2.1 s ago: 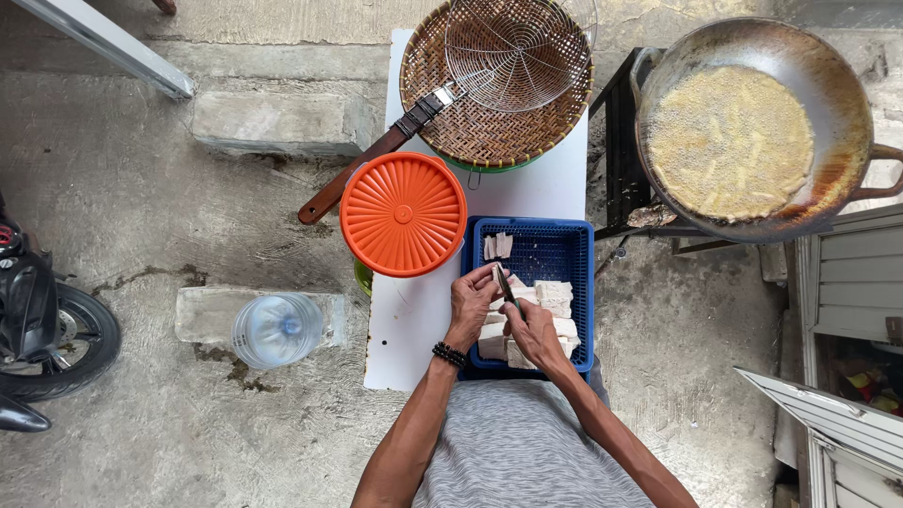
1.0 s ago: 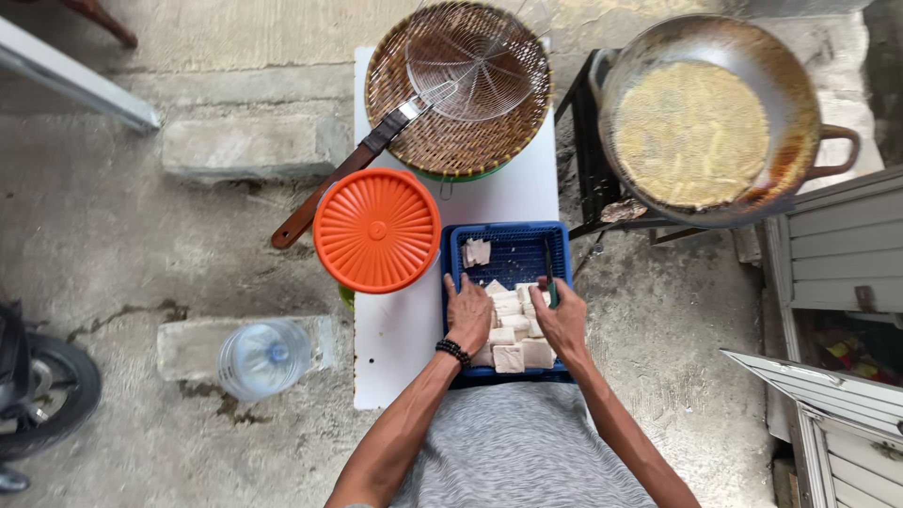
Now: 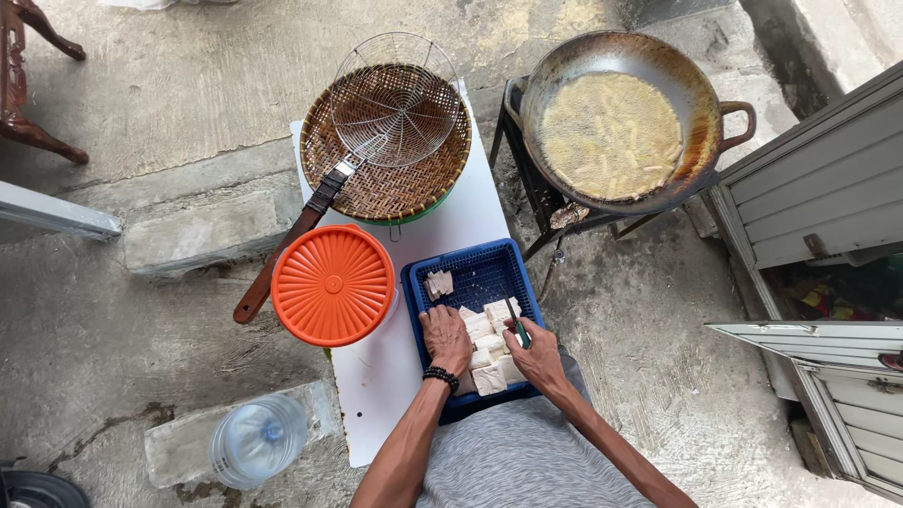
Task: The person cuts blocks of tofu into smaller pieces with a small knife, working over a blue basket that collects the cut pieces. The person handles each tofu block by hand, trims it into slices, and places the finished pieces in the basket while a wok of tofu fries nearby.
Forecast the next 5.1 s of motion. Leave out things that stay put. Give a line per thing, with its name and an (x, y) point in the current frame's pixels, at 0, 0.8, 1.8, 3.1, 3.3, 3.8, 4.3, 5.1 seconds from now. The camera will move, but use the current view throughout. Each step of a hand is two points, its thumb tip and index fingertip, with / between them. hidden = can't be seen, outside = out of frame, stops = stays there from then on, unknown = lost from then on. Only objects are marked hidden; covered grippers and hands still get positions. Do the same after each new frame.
small green-handled knife: (516, 323) (514, 327) (477, 335) (473, 329) (471, 328) (483, 295) (479, 269) (464, 319)
left hand: (456, 328)/(447, 309) (453, 327)/(436, 298) (452, 316)/(452, 293) (456, 318)/(451, 304) (459, 318)/(455, 306) (470, 311)/(459, 292) (452, 299)/(445, 297) (452, 312)/(453, 293)
right hand: (507, 332)/(508, 324) (504, 337)/(504, 328) (477, 345)/(477, 337) (477, 342)/(479, 344) (476, 343)/(481, 349) (469, 309)/(470, 308) (450, 285)/(470, 269) (470, 335)/(476, 339)

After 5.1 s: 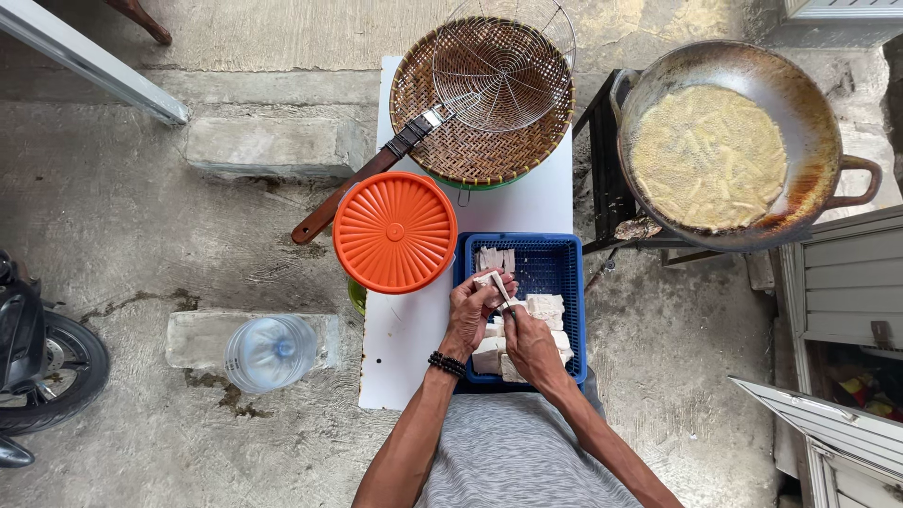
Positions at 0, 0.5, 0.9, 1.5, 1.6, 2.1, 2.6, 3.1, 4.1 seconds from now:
small green-handled knife: (504, 298) (509, 294) (505, 299) (532, 263) (535, 255) (511, 299) (501, 296) (502, 293) (519, 281)
left hand: (494, 288)/(499, 269) (498, 287)/(497, 272) (496, 286)/(495, 272) (512, 282)/(492, 262) (506, 274)/(488, 273) (485, 284)/(491, 266) (491, 287)/(496, 269) (486, 281)/(498, 272) (498, 288)/(503, 272)
right hand: (505, 315)/(509, 320) (510, 312)/(498, 320) (504, 312)/(501, 319) (503, 274)/(509, 273) (507, 264)/(514, 267) (506, 304)/(504, 310) (502, 313)/(506, 317) (503, 312)/(493, 326) (496, 285)/(508, 281)

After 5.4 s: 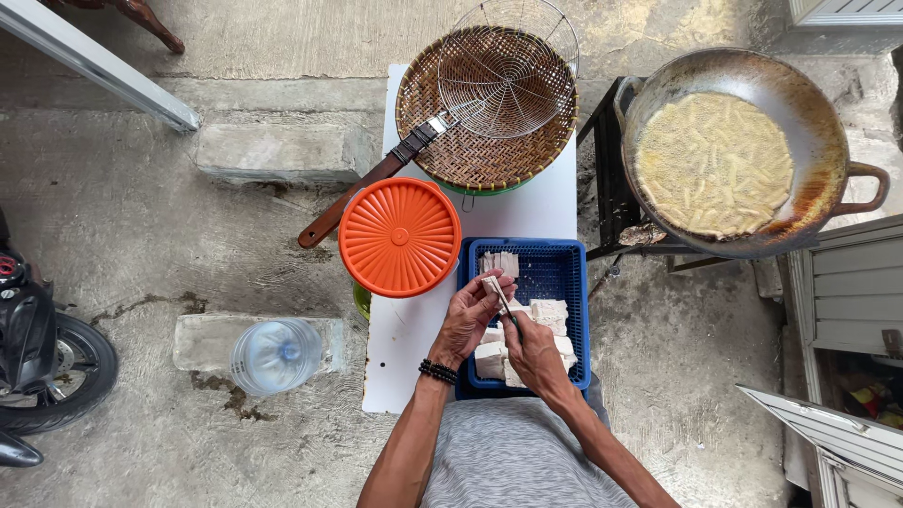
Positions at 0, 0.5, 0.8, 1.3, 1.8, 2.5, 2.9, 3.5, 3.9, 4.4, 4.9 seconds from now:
small green-handled knife: (508, 308) (506, 307) (503, 305) (506, 301) (504, 303) (523, 285) (518, 257) (527, 306) (512, 310) (511, 305) (523, 318)
white tofu block: (491, 285) (496, 290) (492, 296) (478, 293) (478, 294) (485, 292) (470, 284) (480, 292) (494, 286) (498, 289) (499, 297)
left hand: (495, 293)/(499, 270) (501, 299)/(507, 275) (490, 296)/(505, 277) (496, 292)/(494, 273) (493, 291)/(498, 272) (494, 290)/(501, 277) (477, 282)/(478, 271) (495, 289)/(483, 283) (497, 292)/(495, 274) stops
right hand: (505, 321)/(507, 322) (505, 321)/(506, 324) (501, 318)/(495, 329) (507, 317)/(509, 322) (505, 319)/(506, 325) (500, 296)/(511, 292) (491, 270)/(501, 267) (510, 314)/(513, 305) (512, 321)/(511, 322) (512, 319)/(510, 324) (506, 316)/(517, 320)

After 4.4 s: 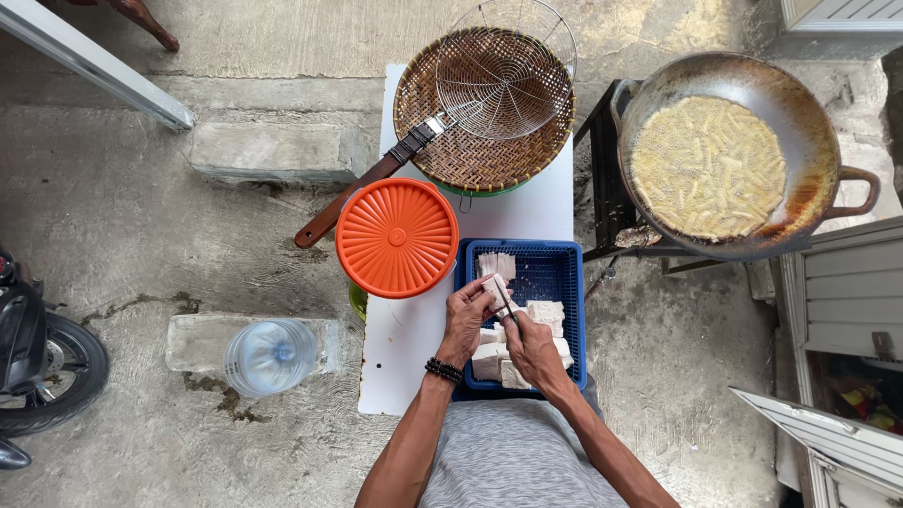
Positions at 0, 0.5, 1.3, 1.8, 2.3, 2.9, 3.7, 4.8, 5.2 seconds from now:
small green-handled knife: (508, 306) (520, 319) (515, 261) (633, 316) (615, 350) (594, 364) (591, 345) (520, 315) (522, 315)
white tofu block: (495, 291) (496, 298) (502, 266) stops
white tofu block: (487, 364) (487, 364) (487, 364) hidden hidden (518, 374) (494, 335) (503, 305) (491, 302)
left hand: (493, 294)/(496, 275) (489, 295)/(496, 281) (460, 293)/(461, 286) (543, 335)/(541, 327) (508, 379)/(536, 361) (505, 375)/(532, 364) (488, 325)/(492, 317) (506, 302)/(515, 282) (503, 298)/(500, 282)
right hand: (508, 321)/(507, 325) (503, 318)/(514, 321) (487, 268)/(512, 254) (609, 318)/(616, 312) (594, 352)/(601, 345) (577, 362)/(582, 353) (571, 342)/(575, 332) (515, 329)/(517, 331) (518, 327)/(514, 332)

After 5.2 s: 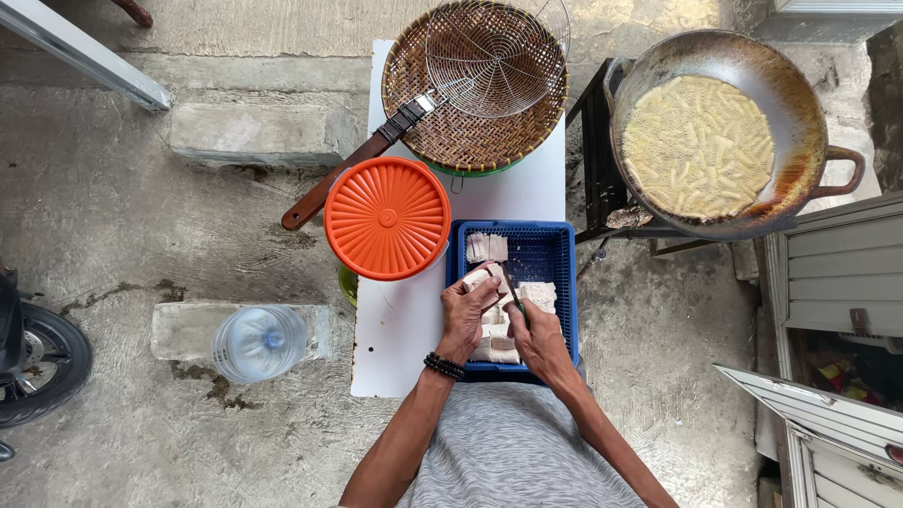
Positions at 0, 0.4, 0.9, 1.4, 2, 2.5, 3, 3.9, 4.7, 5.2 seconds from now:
small green-handled knife: (515, 296) (506, 294) (536, 257) (538, 250) (511, 281) (508, 279) (510, 282) (528, 248) (506, 282) (514, 278)
white tofu block: (484, 284) (481, 284) (500, 270) (483, 267) (494, 267) (489, 270) (489, 273) (480, 264) (495, 269) (486, 268)
left hand: (495, 280)/(492, 264) (493, 284)/(496, 272) (516, 267)/(514, 254) (493, 256)/(496, 253) (498, 267)/(507, 253) (500, 270)/(503, 261) (500, 270)/(502, 258) (492, 256)/(486, 255) (498, 269)/(507, 254) (498, 267)/(495, 254)
right hand: (511, 308)/(507, 314) (503, 312)/(497, 320) (514, 267)/(515, 270) (514, 258)/(532, 242) (511, 297)/(511, 297) (511, 299)/(497, 308) (508, 298)/(503, 306) (503, 257)/(522, 245) (507, 298)/(508, 301) (513, 292)/(505, 297)

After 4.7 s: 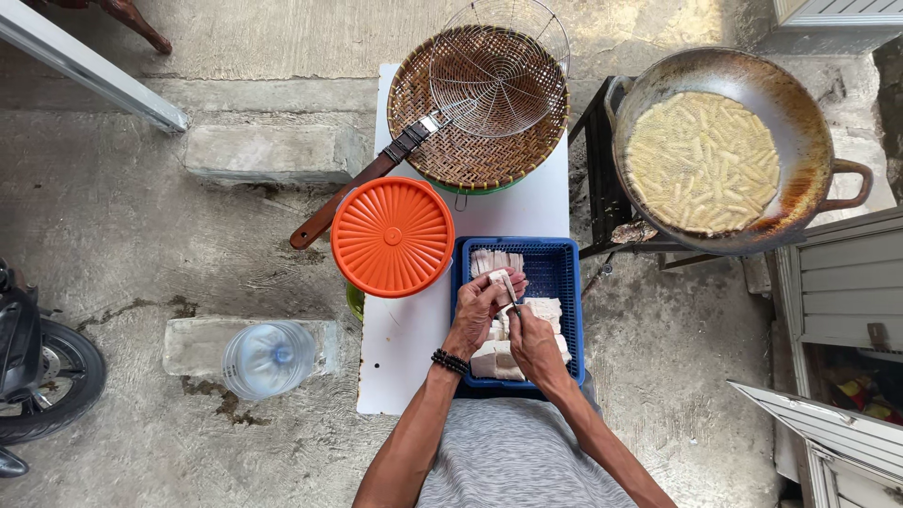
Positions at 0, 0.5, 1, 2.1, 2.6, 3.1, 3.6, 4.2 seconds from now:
small green-handled knife: (511, 298) (519, 293) (521, 297) (520, 299) (513, 298) (516, 296) (524, 301) (520, 259)
left hand: (503, 285)/(512, 270) (503, 283)/(500, 270) (503, 284)/(506, 275) (498, 279)/(504, 264) (506, 283)/(513, 270) (504, 284)/(501, 267) (502, 285)/(505, 271) (495, 278)/(484, 270)
right hand: (512, 314)/(513, 317) (517, 307)/(510, 313) (517, 306)/(511, 315) (515, 303)/(513, 305) (512, 310)/(514, 317) (515, 308)/(518, 318) (517, 307)/(517, 314) (496, 266)/(511, 258)

